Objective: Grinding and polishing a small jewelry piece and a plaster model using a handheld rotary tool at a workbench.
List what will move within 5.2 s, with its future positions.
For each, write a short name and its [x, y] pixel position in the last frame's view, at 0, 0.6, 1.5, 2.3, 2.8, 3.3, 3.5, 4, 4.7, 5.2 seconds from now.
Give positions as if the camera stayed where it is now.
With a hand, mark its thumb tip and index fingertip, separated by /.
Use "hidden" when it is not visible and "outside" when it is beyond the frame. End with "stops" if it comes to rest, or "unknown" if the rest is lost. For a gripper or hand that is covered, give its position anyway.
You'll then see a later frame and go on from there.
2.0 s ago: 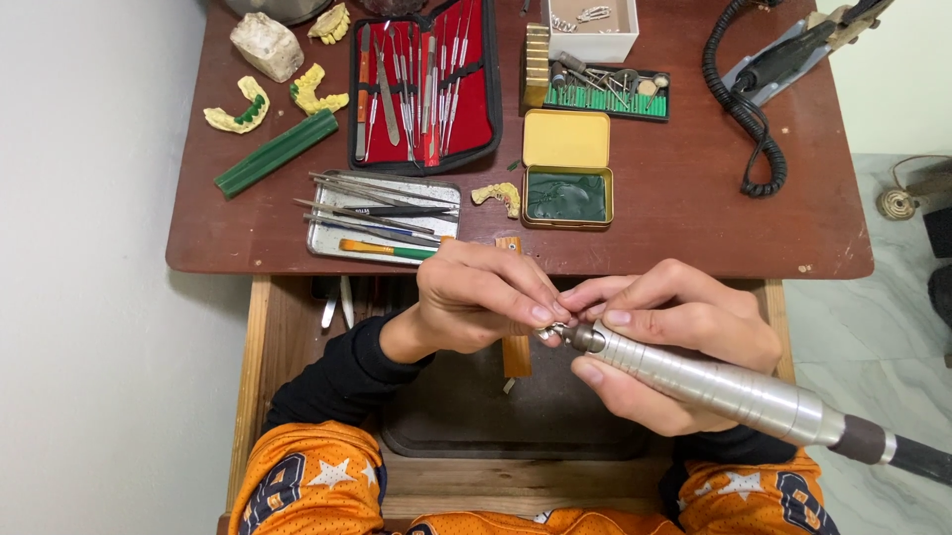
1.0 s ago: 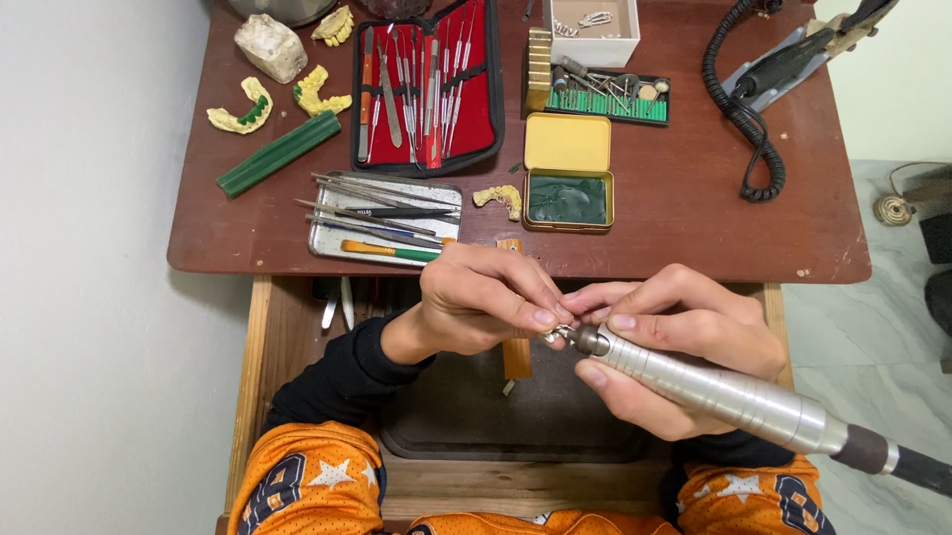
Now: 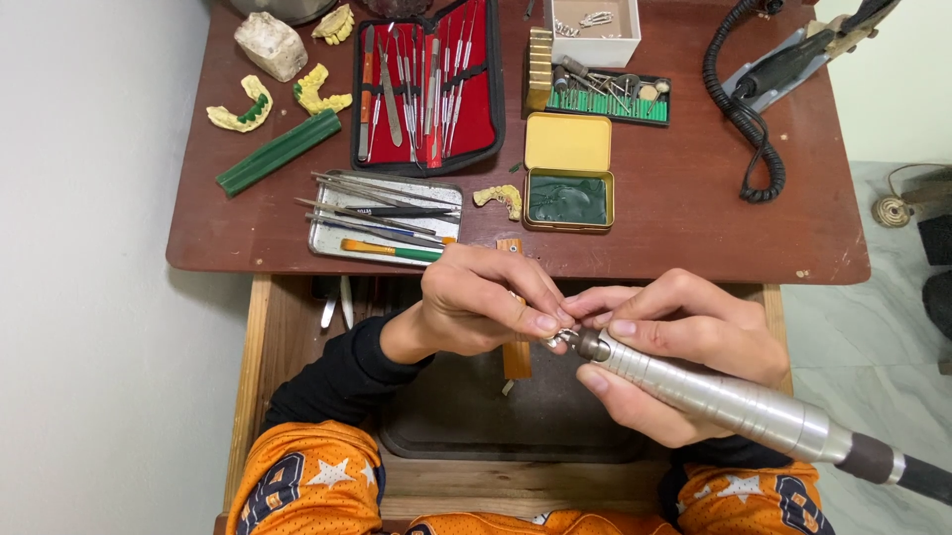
right hand: [583, 373]/[618, 330] [585, 375]/[623, 331] [587, 375]/[621, 331] [586, 377]/[620, 334] [586, 373]/[616, 334] [587, 371]/[625, 332] [587, 378]/[622, 336] [589, 370]/[622, 330] [598, 374]/[639, 329] [591, 372]/[623, 328]

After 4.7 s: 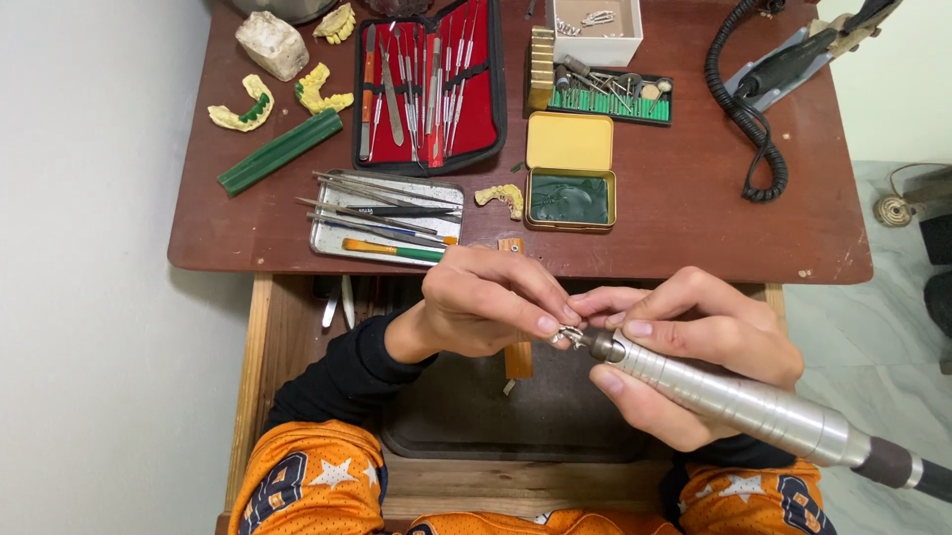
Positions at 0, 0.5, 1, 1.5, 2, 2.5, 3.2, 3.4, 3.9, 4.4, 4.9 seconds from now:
right hand: [601, 374]/[642, 329] [593, 371]/[626, 327] [591, 371]/[622, 327] [592, 366]/[629, 325] [597, 373]/[632, 329] [606, 370]/[645, 329] [590, 366]/[625, 326] [602, 372]/[634, 327] [601, 375]/[637, 331] [598, 371]/[624, 327] [590, 369]/[623, 330]

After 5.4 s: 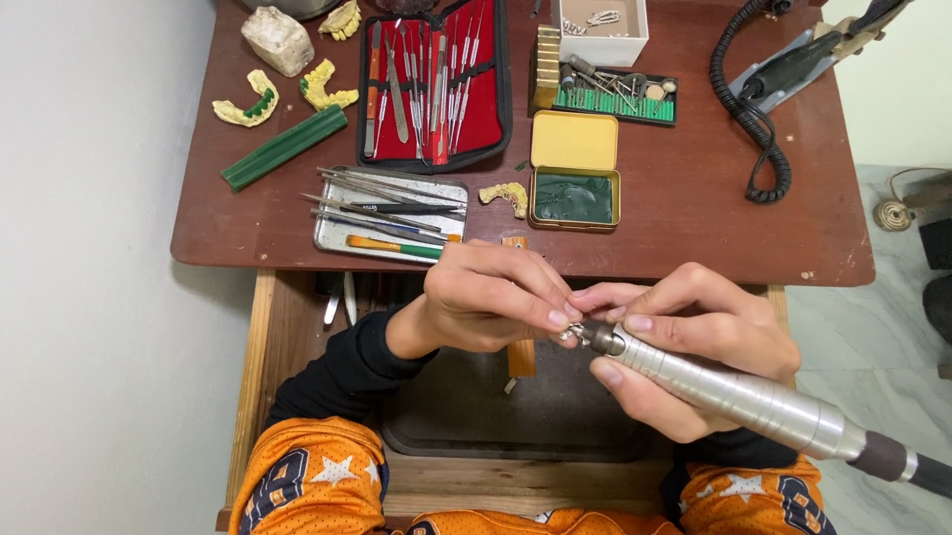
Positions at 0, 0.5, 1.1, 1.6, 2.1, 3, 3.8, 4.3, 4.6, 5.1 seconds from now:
silver rotary tool handpiece: [727, 394] [731, 396] [730, 389] [732, 386] [728, 387] [740, 397] [728, 388] [730, 383] [729, 381] [746, 388]
right hand: [600, 367]/[642, 326] [600, 366]/[637, 326] [601, 363]/[638, 331] [601, 366]/[633, 327] [597, 364]/[634, 329] [611, 379]/[651, 334] [598, 363]/[635, 323] [600, 367]/[632, 322] [600, 367]/[636, 322] [626, 374]/[660, 337]

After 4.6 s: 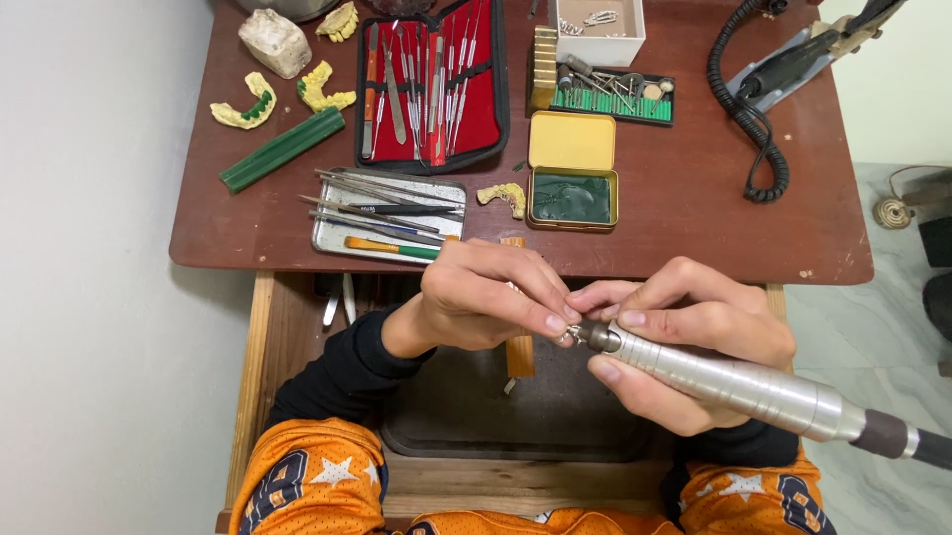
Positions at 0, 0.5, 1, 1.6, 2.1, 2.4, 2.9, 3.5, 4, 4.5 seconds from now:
right hand: [597, 367]/[633, 322] [623, 374]/[656, 337] [596, 365]/[638, 320] [594, 367]/[634, 326] [596, 368]/[638, 324] [595, 370]/[639, 326] [590, 370]/[626, 322] [621, 368]/[648, 327] [602, 364]/[640, 323] [596, 358]/[633, 317]

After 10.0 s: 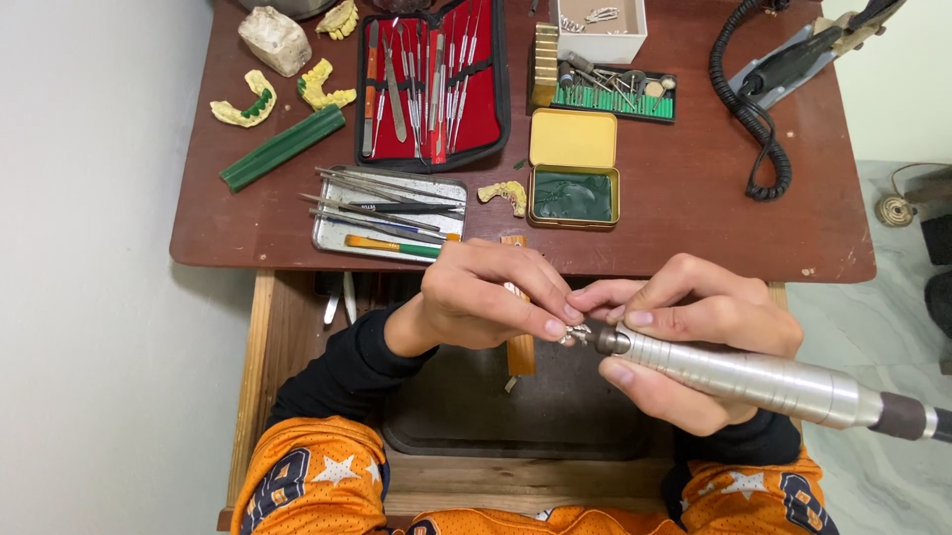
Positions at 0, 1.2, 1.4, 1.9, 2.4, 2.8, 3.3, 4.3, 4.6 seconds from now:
silver rotary tool handpiece: [739, 376] [728, 385] [728, 386] [730, 385] [752, 387] [751, 397] [749, 392] [756, 361] [765, 362]
small silver dental grill jewelry piece: [576, 333] [572, 332] [570, 329] [571, 333] [573, 343] [574, 342] [551, 338] [579, 280] [549, 285]
left hand: [555, 327]/[559, 330] [559, 335]/[562, 320] [558, 337]/[565, 318] [557, 335]/[563, 320] [553, 340]/[560, 325] [555, 341]/[559, 325] [547, 337]/[553, 307] [574, 308]/[590, 263] [556, 302]/[564, 275]
right hand: [612, 364]/[647, 323] [604, 360]/[643, 323] [605, 364]/[646, 327] [606, 366]/[646, 324] [635, 372]/[663, 341] [631, 379]/[665, 346] [627, 379]/[662, 341] [638, 355]/[673, 315] [647, 351]/[679, 310]

